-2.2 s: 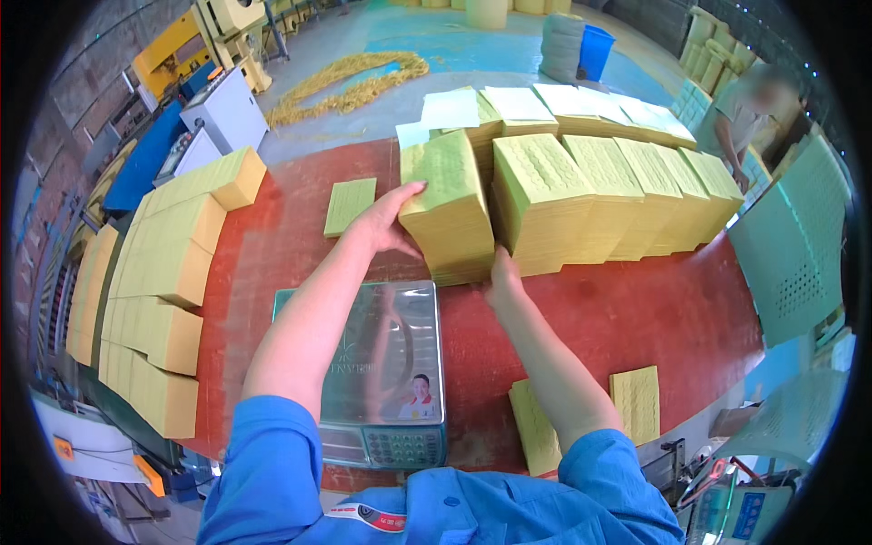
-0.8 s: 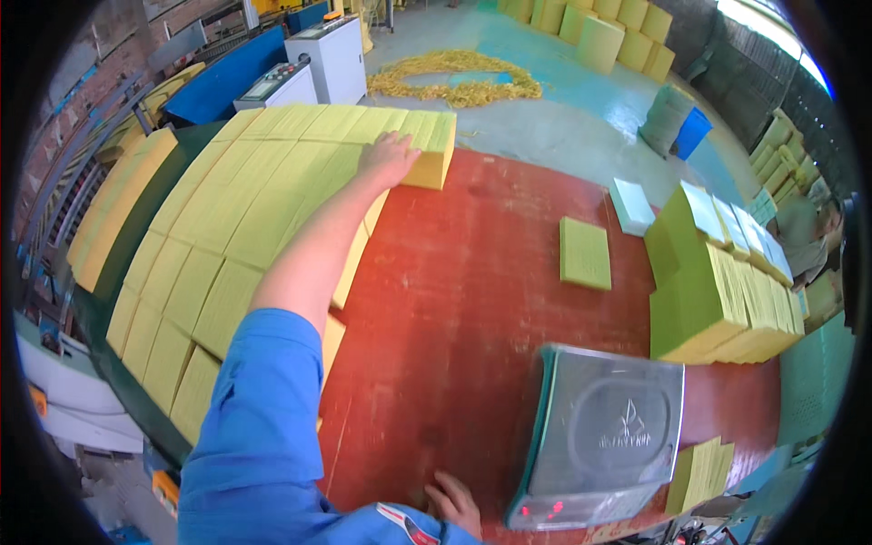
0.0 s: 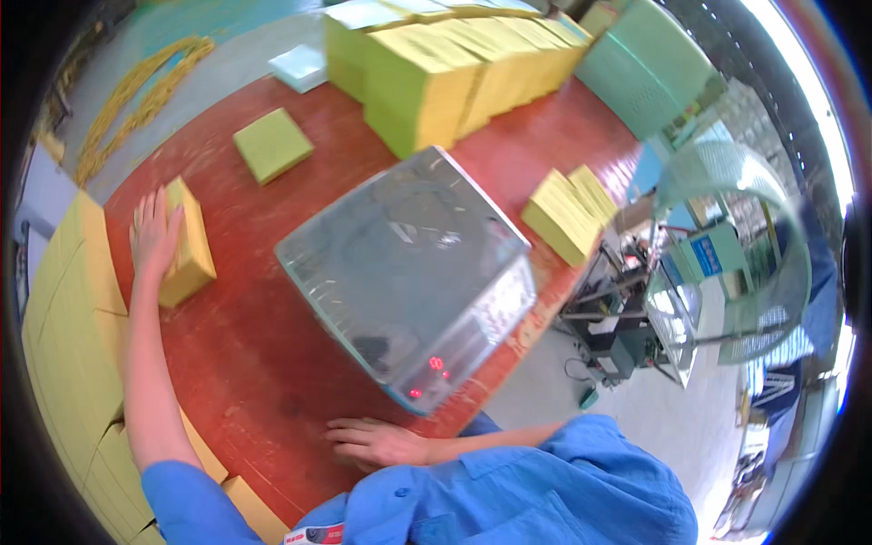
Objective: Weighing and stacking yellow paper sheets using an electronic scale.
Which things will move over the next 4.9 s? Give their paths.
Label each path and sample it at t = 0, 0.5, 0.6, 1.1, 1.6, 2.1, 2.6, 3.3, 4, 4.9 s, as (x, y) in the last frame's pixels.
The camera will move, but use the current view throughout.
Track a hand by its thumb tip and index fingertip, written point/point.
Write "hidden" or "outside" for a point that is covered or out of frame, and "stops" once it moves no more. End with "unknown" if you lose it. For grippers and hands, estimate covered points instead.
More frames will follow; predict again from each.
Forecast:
block of embossed yellow paper: (183, 245) (359, 448) (392, 464) (397, 459) (431, 232) (427, 234) (440, 256) stops
thin bundle of yellow paper: (593, 195) (593, 195) (593, 195) (593, 195) (593, 195) (593, 195) (589, 202) (603, 218) (609, 196) (431, 192)
left hand: (176, 211)/(157, 188) (339, 440)/(297, 421) (377, 462)/(335, 449) (344, 468)/(329, 422) (397, 250)/(419, 210) (506, 322)/(497, 273) (591, 329)/(591, 308) (611, 243)/(587, 221) (603, 199)/(602, 192) (420, 194)/(409, 212)
right hand: (354, 464)/(345, 453) (423, 468)/(412, 473) (429, 466)/(412, 471) (512, 488)/(495, 465) (493, 266)/(462, 202) (463, 296)/(455, 251) (605, 202)/(613, 190) (619, 226)/(614, 219) (618, 209)/(619, 196) (510, 165)/(491, 177)

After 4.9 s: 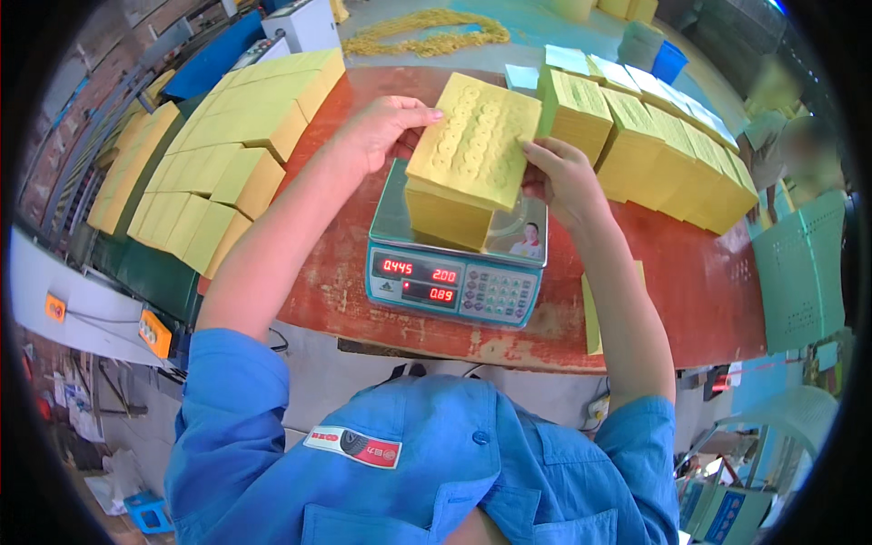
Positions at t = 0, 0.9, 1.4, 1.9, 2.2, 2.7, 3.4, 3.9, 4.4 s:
block of embossed yellow paper: (450, 211) (450, 211) (450, 211) (450, 211) (450, 211) (465, 184) (457, 178) (480, 209) (544, 266)
thin bundle of yellow paper: (474, 140) (466, 156) (469, 156) (476, 163) (473, 161) (478, 164) hidden hidden hidden
left hand: (443, 112)/(438, 124) (441, 142)/(434, 150) (442, 143)/(433, 151) (450, 154)/(442, 155) (446, 150)/(431, 146) (465, 155)/(465, 153) (451, 131)/(459, 148) (470, 178)/(471, 187) (493, 214)/(499, 220)
right hand: (526, 144)/(517, 152) (509, 156)/(509, 161) (508, 157)/(510, 163) (520, 169)/(522, 172) (521, 168)/(525, 164) (527, 171)/(526, 164) (553, 257)/(548, 244) (501, 280)/(485, 269) (565, 311)/(550, 277)

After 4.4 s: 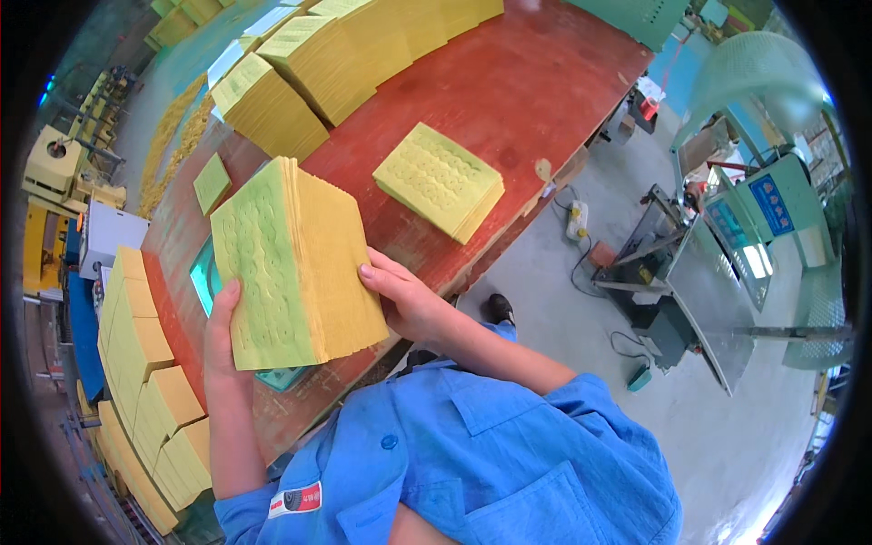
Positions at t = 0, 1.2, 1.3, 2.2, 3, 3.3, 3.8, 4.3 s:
block of embossed yellow paper: (297, 266) (490, 115) (481, 121) (426, 152) stops
left hand: (229, 282)/(257, 263) (532, 175)/(514, 119) (511, 177)/(497, 132) (188, 447)/(175, 447) (269, 541)/(260, 544) (269, 543)/(258, 544) stops
right hand: (363, 267)/(335, 250) (521, 121)/(505, 120) (514, 116)/(496, 121) (296, 397)/(291, 404) (285, 505)/(288, 509) (302, 528)/(307, 532) (292, 527)/(297, 531) (293, 517)/(297, 520)

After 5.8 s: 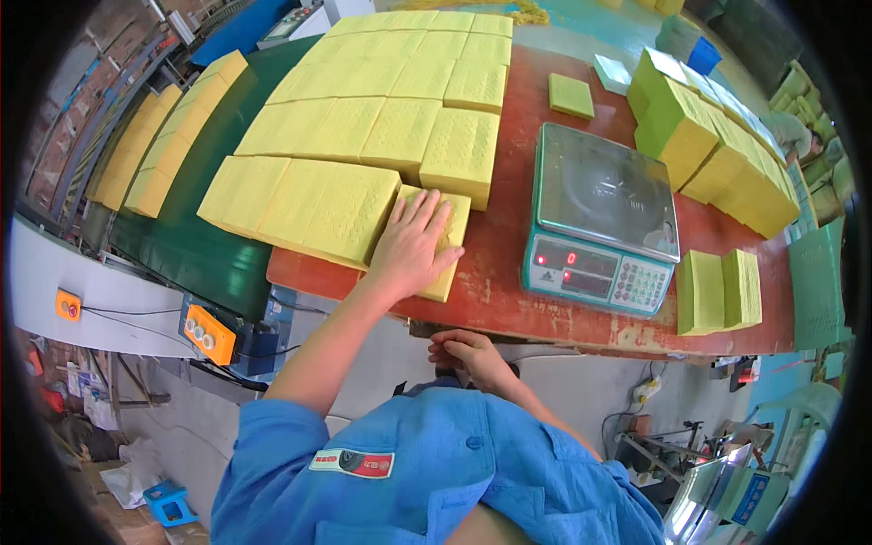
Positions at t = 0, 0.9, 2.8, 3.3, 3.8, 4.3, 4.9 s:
block of embossed yellow paper: (431, 243) (656, 172) (686, 201) (686, 201) (686, 201) (686, 201) (650, 200)
block of embossed yellow paper: (358, 215) (358, 215) (475, 302) (641, 112) (638, 122) (638, 120) (646, 127)
left hand: (456, 248)/(445, 202) (590, 156)/(623, 147) (460, 339)/(443, 281) (663, 69)/(643, 89) (655, 88)/(634, 108) (610, 66)/(611, 94) (592, 128)/(596, 128)
right hand: (447, 344)/(434, 341) (643, 190)/(653, 149) (546, 328)/(543, 286) (692, 121)/(670, 124) (678, 133)/(659, 138) (674, 151)/(656, 147) (669, 149)/(643, 144)

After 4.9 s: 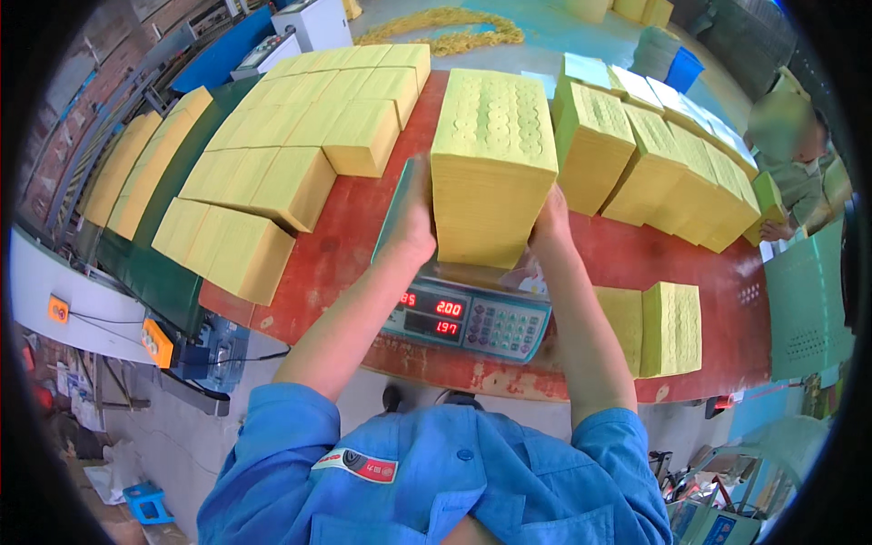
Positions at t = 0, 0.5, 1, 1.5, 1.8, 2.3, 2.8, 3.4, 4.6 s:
few yellow paper sheets: hidden hidden hidden hidden hidden hidden (668, 308) hidden (624, 367)
left hand: (417, 159)/(446, 153) (324, 214)/(357, 204) (322, 203)/(356, 198) (343, 185)/(372, 161) (541, 358)/(559, 356) (666, 371)/(671, 364) (664, 356)/(664, 353) (654, 348)/(653, 342) (586, 403)/(577, 391)
right hand: (544, 164)/(522, 161) (594, 276)/(569, 253) (571, 296)/(552, 270) (552, 308)/(534, 289) (554, 366)/(538, 350) (638, 408)/(626, 400) (640, 402)/(629, 397) (640, 397)/(629, 392) (629, 397)/(619, 388)

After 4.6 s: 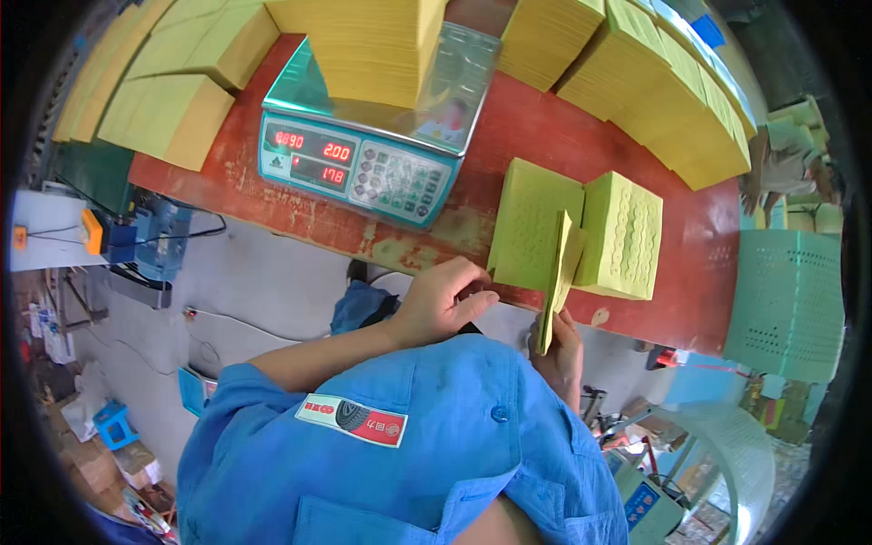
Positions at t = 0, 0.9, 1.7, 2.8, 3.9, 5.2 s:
few yellow paper sheets: (559, 279) (479, 216) outside outside outside outside
left hand: (495, 305)/(486, 287) (427, 224)/(435, 225) outside outside outside outside
right hand: (557, 315)/(547, 301) (515, 282)/(507, 263) outside outside (488, 1)/outside (480, 1)/(468, 3)

